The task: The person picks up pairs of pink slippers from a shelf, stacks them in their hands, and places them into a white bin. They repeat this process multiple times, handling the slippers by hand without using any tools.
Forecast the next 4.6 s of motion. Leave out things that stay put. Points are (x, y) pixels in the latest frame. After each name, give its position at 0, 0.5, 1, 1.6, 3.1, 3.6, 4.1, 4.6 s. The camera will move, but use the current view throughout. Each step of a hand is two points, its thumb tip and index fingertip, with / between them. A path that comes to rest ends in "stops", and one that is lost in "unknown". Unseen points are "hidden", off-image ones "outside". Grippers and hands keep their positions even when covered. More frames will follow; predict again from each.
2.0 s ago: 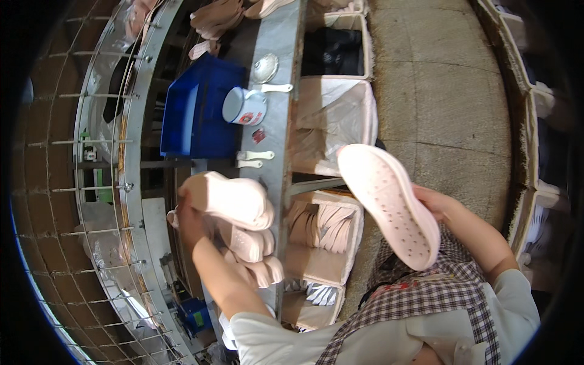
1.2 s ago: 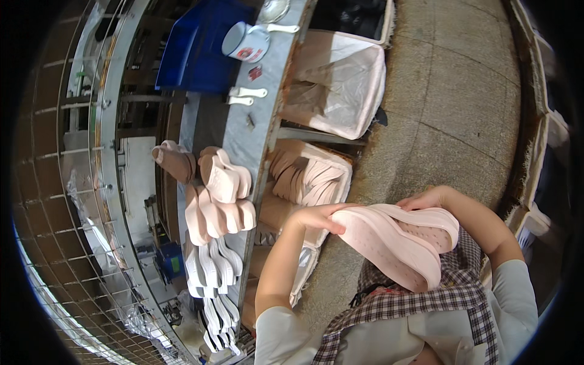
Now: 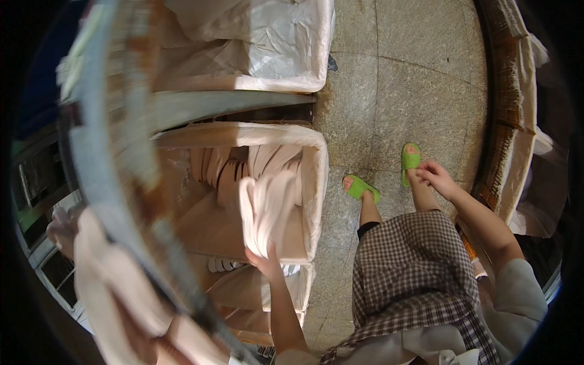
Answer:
stack of pink slipper soles: (267, 210) (285, 177) (281, 174) stops
small bunch of pink slipper soles: (255, 214) (270, 177) (265, 168) hidden hidden hidden hidden hidden
stack of three pink slipper soles: (81, 245) (81, 245) (81, 245) (81, 245) (432, 173) (455, 203) (446, 207) (440, 206)
left hand: (273, 246)/(248, 244) (299, 191)/(279, 184) (293, 190)/(270, 183) (76, 338)/(71, 324) (489, 353)/(492, 310) (514, 246)/(506, 227) (490, 236)/(490, 217) (510, 253)/(506, 224)
right hand: (419, 171)/(419, 171) (436, 188)/(437, 190) (431, 186)/(431, 184) (467, 166)/(467, 161) unknown

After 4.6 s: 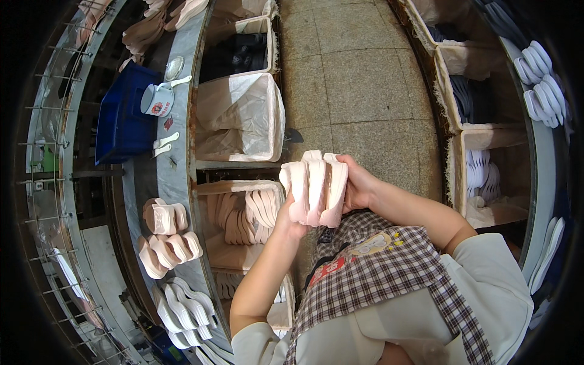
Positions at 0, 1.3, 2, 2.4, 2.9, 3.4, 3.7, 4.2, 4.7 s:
stack of three pink slipper soles: (314, 189) (274, 171) (266, 170) (265, 172) (272, 179) (269, 179) (266, 180) (262, 183) (259, 183)
right hand: (335, 157)/(314, 173) (319, 143)/(296, 130) (317, 155)/(292, 132) (317, 176)/(294, 140) (317, 154)/(299, 139) (323, 155)/(318, 160) (322, 157)/(320, 162) (320, 161)/(318, 162) (315, 161)/(304, 154)

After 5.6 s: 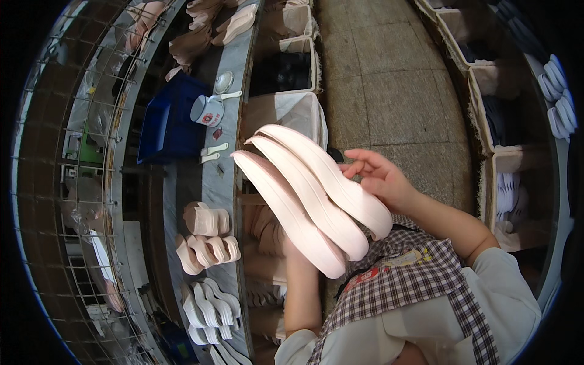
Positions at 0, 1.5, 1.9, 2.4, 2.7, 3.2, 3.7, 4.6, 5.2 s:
stack of three pink slipper soles: (312, 198) (338, 193) (334, 210) (321, 228) (306, 237) (302, 230) (315, 246) (275, 248) (291, 251)
pair of pink slipper soles: (194, 254) (194, 254) (194, 254) (191, 254) (179, 263) (270, 239) (302, 255) (272, 247) (283, 248)
right hand: (360, 184)/(345, 156) (377, 184)/(346, 169) (357, 201)/(338, 186) (325, 223)/(314, 204) (311, 231)/(303, 212) (309, 226)/(303, 205) (322, 238)/(313, 216) (280, 237)/(277, 241) (294, 269)/(291, 266)

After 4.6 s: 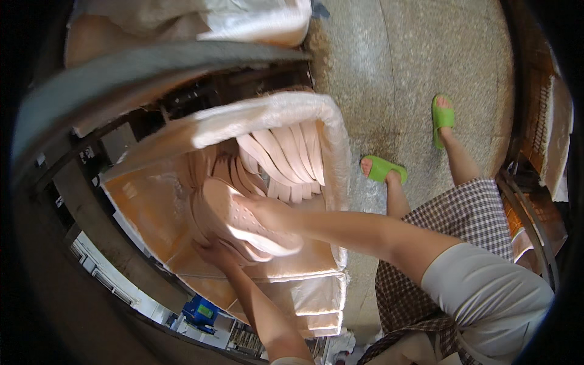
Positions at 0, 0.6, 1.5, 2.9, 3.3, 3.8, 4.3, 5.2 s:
stack of three pink slipper soles: (248, 217) (275, 194) hidden hidden hidden hidden hidden hidden
pair of pink slipper soles: (242, 219) (260, 194) hidden hidden hidden hidden hidden hidden
left hand: (212, 227)/(203, 229) (255, 194)/(235, 192) unknown
right hand: (250, 202)/(248, 203) (301, 253)/(295, 248) (561, 120)/(553, 106) unknown

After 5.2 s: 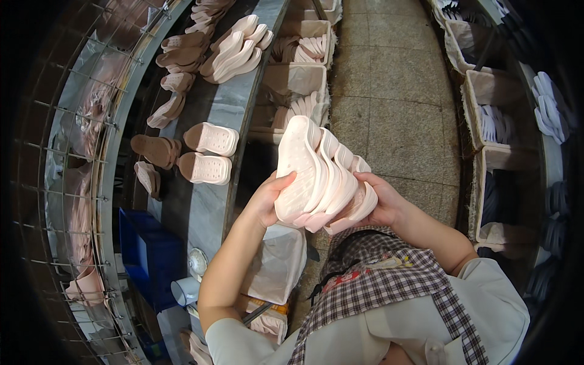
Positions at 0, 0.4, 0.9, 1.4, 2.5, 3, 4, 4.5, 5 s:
thick stack of pink slipper soles: (325, 178) (324, 177) (327, 174) (326, 169) (274, 162) (207, 144) (202, 144) (188, 155) (188, 155)
single pink slipper sole: (296, 169) (296, 167) (295, 164) (299, 159) (256, 172) (178, 217) (185, 228) (196, 250) (219, 268)
left hand: (294, 172)/(304, 168) (294, 169)/(304, 167) (292, 167)/(304, 165) (289, 161)/(309, 163) (243, 185)/(244, 169) (175, 228)/(181, 213) (183, 241)/(182, 230) (202, 261)/(190, 258) (228, 278)/(216, 275)
right hand: (354, 175)/(333, 181) (356, 170)/(334, 179) (360, 166)/(336, 176) (365, 158)/(342, 171) (312, 150)/(296, 156) (222, 136)/(217, 145) (220, 136)/(222, 136) unknown

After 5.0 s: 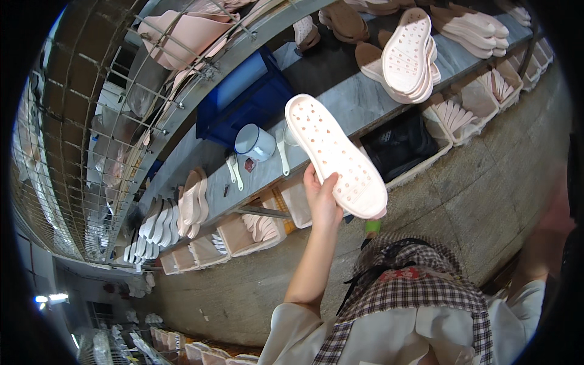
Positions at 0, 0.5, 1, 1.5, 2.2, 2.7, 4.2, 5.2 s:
single pink slipper sole: (336, 157) (312, 169) (309, 163) (364, 141) (369, 153) (340, 161) (226, 183) (253, 154)
thin red pen-like tool: hidden hidden hidden (460, 203) (499, 199) hidden hidden hidden
left hand: (336, 173)/(321, 159) (318, 187)/(303, 175) (312, 180)/(296, 169) (359, 169)/(332, 151) (356, 168)/(340, 151) (332, 167)/(340, 156) (225, 196)/(225, 195) (345, 108)/(327, 84)
right hand: (490, 229)/(478, 221) (400, 255)/(399, 255) (404, 248)/(403, 244) (443, 196)/(434, 209) (487, 188)/(480, 196) (427, 259)/(426, 260) (407, 224)/(406, 218) (443, 103)/(432, 106)

